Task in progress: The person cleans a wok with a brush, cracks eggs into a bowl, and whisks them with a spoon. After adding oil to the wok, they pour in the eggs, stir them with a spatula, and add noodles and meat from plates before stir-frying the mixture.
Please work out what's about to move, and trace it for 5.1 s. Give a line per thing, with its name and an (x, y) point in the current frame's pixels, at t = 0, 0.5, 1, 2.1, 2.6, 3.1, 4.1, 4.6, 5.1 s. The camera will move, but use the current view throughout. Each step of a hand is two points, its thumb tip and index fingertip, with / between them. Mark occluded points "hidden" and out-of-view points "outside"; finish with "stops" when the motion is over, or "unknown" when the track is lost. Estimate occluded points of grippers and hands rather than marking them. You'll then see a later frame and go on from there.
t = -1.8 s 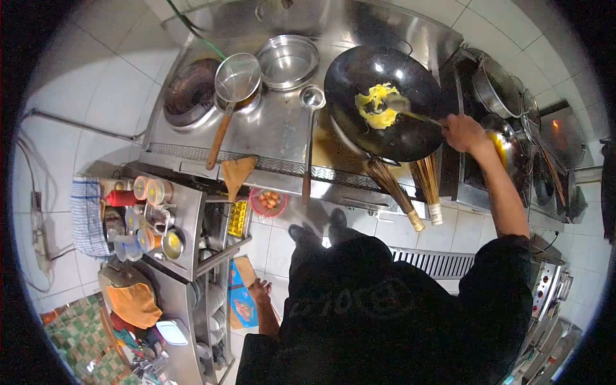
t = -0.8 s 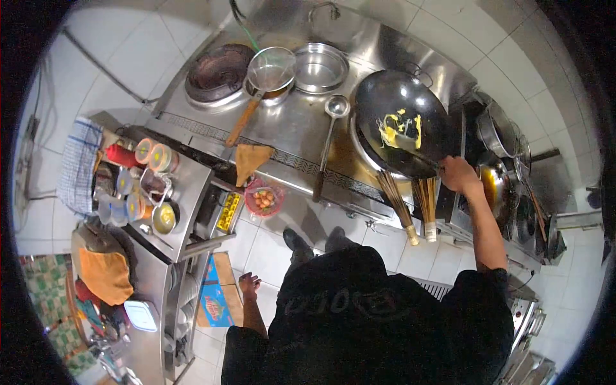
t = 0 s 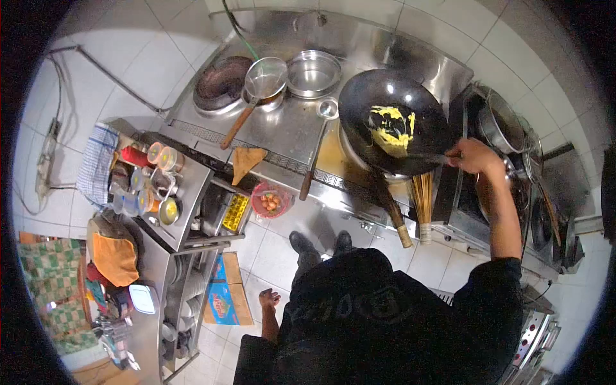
metal spatula with wooden handle: (424, 156) (421, 150) (418, 167) hidden (400, 236) (427, 162) (437, 135) (429, 142) (426, 159)
yellow plastic plate: hidden hidden outside outside outside (319, 200) (387, 91) (283, 195) (286, 338)
white flat noodles: hidden hidden outside outside outside (297, 192) (385, 121) (390, 116) (390, 116)
left hand: (270, 285)/(271, 284) (269, 283)/(269, 282) (285, 291)/(283, 292) outside outside (303, 239)/(273, 218) (359, 120)/(364, 93) (282, 226)/(257, 222) (304, 349)/(295, 350)
right hand: (452, 158)/(452, 151) (438, 158)/(441, 152) (443, 174)/(439, 160) (316, 307)/(305, 305) (339, 311)/(332, 305) (433, 187)/(436, 182) (445, 163)/(444, 151) (448, 160)/(442, 150) (442, 165)/(440, 153)

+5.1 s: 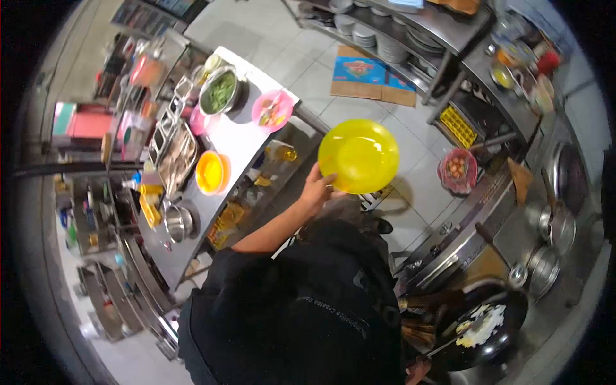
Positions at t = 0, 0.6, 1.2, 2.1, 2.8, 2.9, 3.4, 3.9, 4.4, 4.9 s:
yellow plastic plate: (358, 156) (239, 140) (238, 133) stops
pink plastic plate: (272, 110) (272, 110) (282, 142) (324, 310) (353, 376) (357, 380) (366, 383) (365, 382) (355, 376) (300, 277)
metal spoon: (270, 108) (270, 108) (280, 131) (329, 318) outside outside outside outside outside (288, 290)
meat pieces: (269, 105) (269, 105) (280, 128) (335, 310) (368, 366) (372, 368) (373, 380) stops
left hand: (336, 172)/(334, 157) (236, 157)/(230, 156) (242, 141)/(265, 141) (335, 295)/(340, 292) (371, 382)/(371, 373) outside/(374, 378) outside/(376, 382) outside/(373, 382) (365, 377)/(370, 369) (277, 270)/(288, 261)
right hand: (429, 356)/(437, 358) (320, 133)/(321, 133) (297, 153)/(300, 148) (326, 342)/(340, 348) outside outside outside outside outside (299, 300)/(305, 293)

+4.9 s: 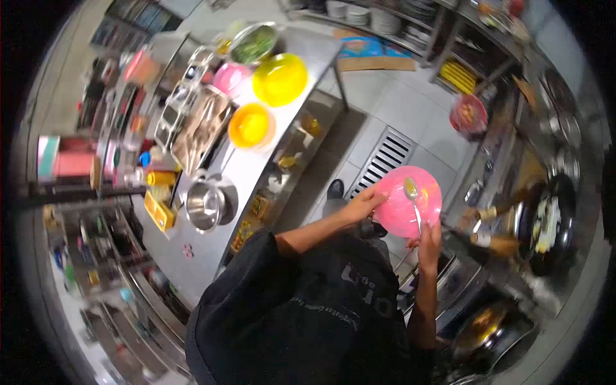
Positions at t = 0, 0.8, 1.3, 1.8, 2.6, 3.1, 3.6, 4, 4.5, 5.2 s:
metal spatula with wooden handle: (532, 245) (532, 245) (532, 245) (532, 245) (532, 245) (532, 245) (532, 245) (546, 229) (555, 241) (556, 219)
pink plastic plate: (407, 201) (254, 130) (250, 123) (250, 123) (250, 123) (250, 123) hidden hidden hidden hidden
metal spoon: (415, 204) (252, 121) hidden hidden hidden hidden hidden hidden hidden hidden
white flat noodles: (550, 221) (550, 221) (550, 221) (550, 221) (550, 221) (550, 221) (550, 221) (550, 221) (559, 229) (562, 219)
scrambled egg: (544, 242) (544, 242) (544, 242) (544, 242) (544, 242) (544, 242) (544, 242) (544, 242) (538, 231) (537, 219)
left hand: (387, 192)/(391, 183) (254, 168)/(270, 174) (271, 200)/(274, 203) (287, 212)/(289, 207) (298, 209)/(295, 211) (306, 208)/(303, 212) (332, 169)/(335, 179) (452, 113)/(449, 117) (491, 105)/(489, 106) (528, 95)/(534, 91)
right hand: (426, 218)/(425, 210) (278, 125)/(282, 126) (453, 272)/(449, 268) (464, 273)/(461, 269) (466, 272)/(461, 269) (465, 272)/(460, 269) (515, 254)/(517, 257) (538, 242)/(543, 245) (558, 253)/(557, 251) (559, 227)/(558, 230)

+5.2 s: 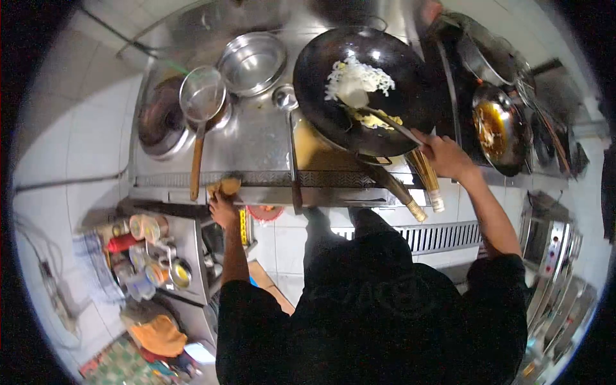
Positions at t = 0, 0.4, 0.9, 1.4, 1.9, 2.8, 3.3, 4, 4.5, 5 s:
metal spatula with wooden handle: (393, 123) (394, 133) (395, 138) stops
brown cloth: (225, 188) (242, 209) (391, 221) (381, 247) (235, 213) (328, 166) (355, 150) (362, 157) (359, 160) (356, 162)
dark bamboo wok brush: (397, 191) (397, 191) (397, 191) (382, 203) (233, 170) (227, 178) stops
light bamboo wok brush with white handle: (428, 180) (428, 180) (424, 170) (396, 203) (253, 173) (241, 169) stops
left hand: (230, 195)/(215, 188) (233, 210)/(238, 203) (402, 221)/(402, 221) (390, 242)/(394, 237) (239, 206)/(241, 203) (318, 190)/(318, 181) (350, 168)/(328, 158) (364, 148)/(361, 149) (357, 149)/(355, 151) (351, 149)/(349, 150)
right hand: (427, 148)/(419, 131) (418, 166)/(422, 154) (428, 200)/(440, 183) (403, 244)/(410, 222) (256, 207)/(261, 198) (336, 173)/(336, 160) (386, 151)/(392, 134) (376, 217)/(384, 205) (382, 213)/(386, 212) (375, 210)/(377, 206)

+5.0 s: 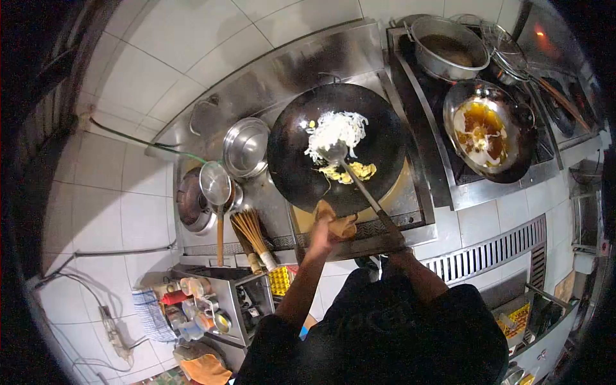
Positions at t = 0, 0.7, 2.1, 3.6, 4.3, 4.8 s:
metal spatula with wooden handle: (363, 190) (363, 190) (350, 166) (377, 160) (364, 213) (369, 234)
large black wok: (336, 149) (335, 149) (334, 146) (337, 146) (340, 167) (337, 190)
white flat noodles: (337, 134) (337, 134) (354, 134) (324, 151) (331, 172) (325, 155)
scrambled egg: (348, 172) (348, 172) (336, 156) (313, 171) (317, 175) (307, 165)
brown cloth: (336, 221) (337, 220) (343, 210) (342, 211) (344, 230) (343, 266)
left hand: (327, 211)/(331, 211) (331, 211)/(337, 209) (342, 204)/(342, 196) (338, 206)/(341, 200) (341, 225)/(343, 221) (338, 252)/(337, 246)
right hand: (386, 254)/(390, 248) (402, 241)/(399, 241) (385, 186)/(380, 171) (389, 144)/(395, 142) (397, 252)/(398, 239) (388, 267)/(388, 257)

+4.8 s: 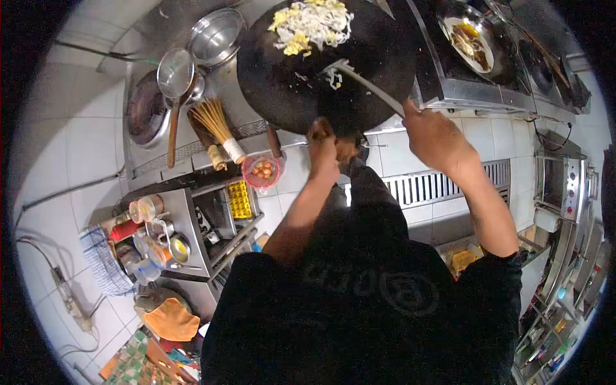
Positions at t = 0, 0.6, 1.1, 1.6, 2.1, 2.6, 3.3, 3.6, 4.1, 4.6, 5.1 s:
metal spatula with wooden handle: (373, 90) (379, 86) (347, 62) (366, 95) (355, 76) (335, 35) (358, 37) (347, 24) (344, 41) (333, 44) (364, 42)
large black wok: (325, 60) (324, 60) (318, 53) (317, 54) (311, 55) (314, 21) (320, 25) (319, 22) (318, 22) (324, 19) (327, 22)
white flat noodles: (316, 25) (316, 27) (310, 27) (306, 38) (304, 32) (302, 13) (321, 12) (310, 19) (311, 23) (308, 12) (329, 11)
scrambled egg: (293, 35) (299, 40) (296, 31) (299, 32) (296, 34) (305, 3) (339, 8) (330, 11) (321, 31) (295, 14) (354, 14)
brown cloth: (332, 141) (329, 137) (325, 125) (318, 123) (324, 140) (325, 80) (333, 86) (330, 82) (332, 83) (326, 83) (326, 85)
left hand: (328, 121)/(325, 118) (322, 115)/(320, 114) (321, 116)/(321, 111) (315, 111)/(316, 110) (317, 123)/(314, 120) (323, 68)/(325, 69) (327, 75)/(328, 78) (326, 74)/(328, 74) (330, 72)/(325, 70) (326, 73)/(330, 71) (324, 73)/(324, 71)
right hand: (407, 113)/(405, 104) (413, 113)/(414, 104) (387, 107)/(387, 96) (397, 123)/(400, 108) (390, 115)/(392, 113) (369, 64)/(359, 46) (400, 48)/(382, 35) (387, 48)/(372, 33) (394, 58)/(374, 41) (372, 61)/(362, 49) (394, 62)/(381, 44)

